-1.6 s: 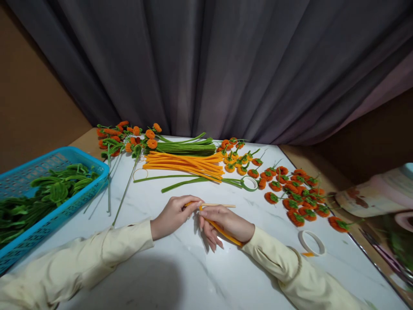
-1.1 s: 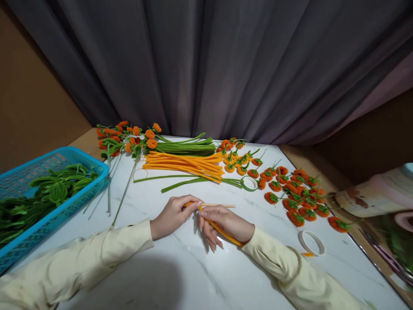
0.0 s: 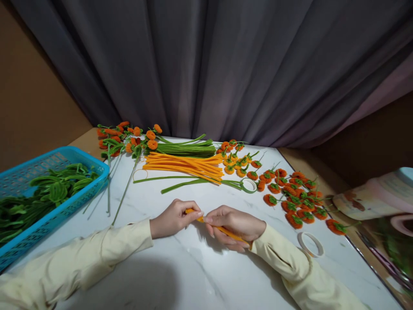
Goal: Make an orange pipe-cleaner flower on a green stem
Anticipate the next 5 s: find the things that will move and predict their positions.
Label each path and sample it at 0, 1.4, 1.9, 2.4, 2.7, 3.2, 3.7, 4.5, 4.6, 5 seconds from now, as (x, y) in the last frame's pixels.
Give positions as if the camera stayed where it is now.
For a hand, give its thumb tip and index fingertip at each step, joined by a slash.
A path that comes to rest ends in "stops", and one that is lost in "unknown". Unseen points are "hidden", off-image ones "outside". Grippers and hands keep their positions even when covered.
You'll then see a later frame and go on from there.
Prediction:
orange pipe cleaner: (226, 232) (199, 205) (200, 205) (203, 206) (218, 230) (217, 232) (218, 232) (219, 232) (219, 232) (223, 226)
thin wooden stick: (201, 215) (215, 205) (215, 206) (212, 205) (210, 204) stops
left hand: (203, 213)/(200, 221) (199, 200)/(205, 202) (201, 201)/(208, 202) (199, 205)/(205, 205) (198, 207)/(204, 205) (198, 210)/(204, 205) (199, 210)/(206, 206) (200, 214)/(209, 208) (200, 214)/(209, 208) (199, 209)/(206, 205)
right hand: (205, 220)/(211, 233) (203, 206)/(201, 220) (202, 207)/(201, 223) (200, 207)/(197, 219) (201, 208)/(199, 221) (199, 209)/(199, 223) (200, 211)/(201, 225) (205, 212)/(204, 225) (205, 212)/(203, 224) (203, 215)/(201, 223)

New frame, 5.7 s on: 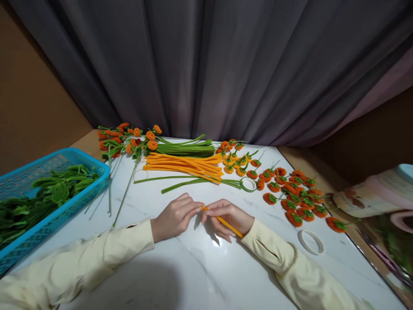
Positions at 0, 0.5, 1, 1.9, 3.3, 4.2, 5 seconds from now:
thin wooden stick: (203, 208) (200, 208) (197, 215) (211, 213) (205, 214) (205, 231) (214, 216)
left hand: (199, 209)/(206, 208) (197, 209)/(202, 209) (197, 211)/(198, 217) (199, 203)/(204, 203) (198, 203)/(201, 208) (201, 213)/(198, 222) (200, 204)/(203, 207)
right hand: (209, 214)/(203, 222) (208, 215)/(203, 224) (212, 220)/(202, 230) (207, 215)/(207, 227) (204, 227)/(196, 237) (209, 218)/(211, 241) (205, 212)/(206, 231)

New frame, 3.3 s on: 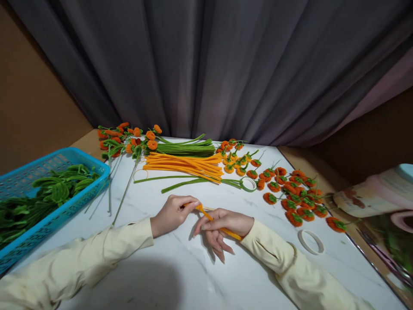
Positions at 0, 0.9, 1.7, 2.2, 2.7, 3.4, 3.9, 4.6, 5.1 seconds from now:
orange pipe cleaner: (223, 230) (227, 228) (223, 225) (220, 222) (220, 222) (217, 222) (221, 223) (226, 226) (224, 226)
thin wooden stick: (205, 214) (205, 231) (214, 216) (214, 208) (214, 209) (208, 199) (205, 207) (205, 229) (208, 235)
left hand: (198, 203)/(202, 208) (201, 213)/(198, 222) (200, 204)/(204, 207) (199, 201)/(208, 199) (198, 203)/(206, 204) (195, 196)/(200, 197) (194, 200)/(199, 204) (192, 210)/(197, 217) (195, 214)/(200, 220)
right hand: (204, 226)/(197, 237) (209, 218)/(211, 240) (205, 211)/(206, 231) (206, 208)/(202, 226) (205, 207)/(202, 225) (204, 210)/(202, 226) (209, 216)/(208, 231) (211, 221)/(215, 234) (209, 219)/(213, 230)

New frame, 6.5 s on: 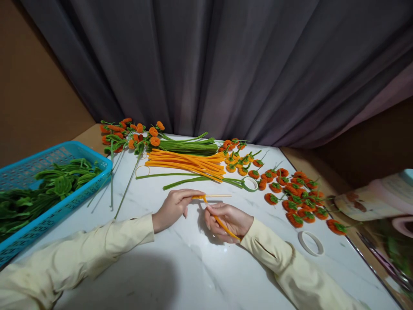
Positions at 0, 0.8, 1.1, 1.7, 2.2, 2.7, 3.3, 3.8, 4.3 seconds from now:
orange pipe cleaner: (217, 220) (221, 219) (207, 213) (206, 214) (219, 217) stops
thin wooden stick: (208, 196) (202, 211) (201, 215) (206, 222) (212, 202) (213, 201) (211, 195) (205, 193) (203, 204)
left hand: (192, 197)/(203, 195) (186, 201)/(198, 207) (188, 202)/(199, 210) (188, 203)/(196, 209) (195, 196)/(201, 198) (199, 195)/(205, 192) (195, 192)/(201, 192) (191, 188)/(195, 191) (193, 196)/(196, 200)
right hand: (207, 207)/(208, 224) (211, 209)/(212, 227) (212, 212)/(213, 230) (212, 211)/(214, 223) (210, 204)/(213, 216) (210, 204)/(209, 213) (206, 203)/(206, 216) (208, 205)/(203, 217) (211, 206)/(212, 218)

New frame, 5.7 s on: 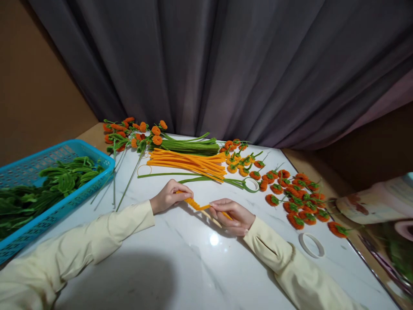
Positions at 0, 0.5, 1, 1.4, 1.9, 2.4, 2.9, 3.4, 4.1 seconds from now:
orange pipe cleaner: (206, 208) (204, 201) (208, 200) (210, 202) (211, 202) (211, 205) (208, 196) (205, 199) (204, 205)
thin wooden stick: (201, 211) (208, 203) (212, 201) (214, 204) (215, 204) (216, 207) (211, 190) (206, 199) (202, 203)
left hand: (193, 194)/(191, 202) (196, 191)/(196, 196) (198, 194)/(204, 193) (196, 195)/(205, 193) (199, 195)/(204, 198) (201, 198)/(206, 202) (196, 187)/(200, 187) (192, 190)/(195, 195) (193, 193)/(191, 200)
right hand: (213, 205)/(214, 215) (213, 204)/(220, 213) (211, 202)/(213, 213) (209, 204)/(210, 214) (210, 201)/(211, 208) (210, 200)/(214, 208) (208, 198)/(206, 207) (208, 204)/(203, 213) (210, 207)/(209, 217)

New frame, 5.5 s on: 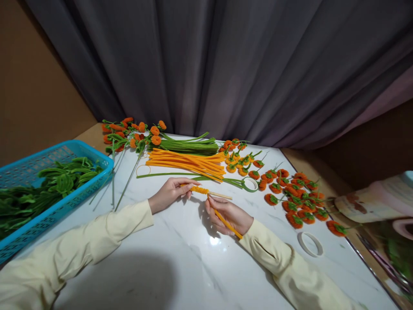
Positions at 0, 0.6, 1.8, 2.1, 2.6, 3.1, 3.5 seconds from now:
orange pipe cleaner: (208, 194) (204, 199) (200, 209) (200, 201) (207, 190) (207, 190) (202, 194)
thin wooden stick: (206, 192) (206, 198) (201, 212) (205, 204) (206, 190) (206, 190) (202, 193)
left hand: (194, 186)/(199, 186) (193, 190)/(196, 193) (190, 194)/(191, 199) (192, 188)/(194, 195) (194, 184)/(199, 185) (193, 187)/(198, 187) (190, 186)/(192, 190)
right hand: (209, 199)/(208, 209) (207, 203)/(203, 212) (212, 208)/(216, 217) (211, 206)/(214, 215) (209, 198)/(211, 208) (209, 196)/(205, 204) (207, 203)/(200, 211)

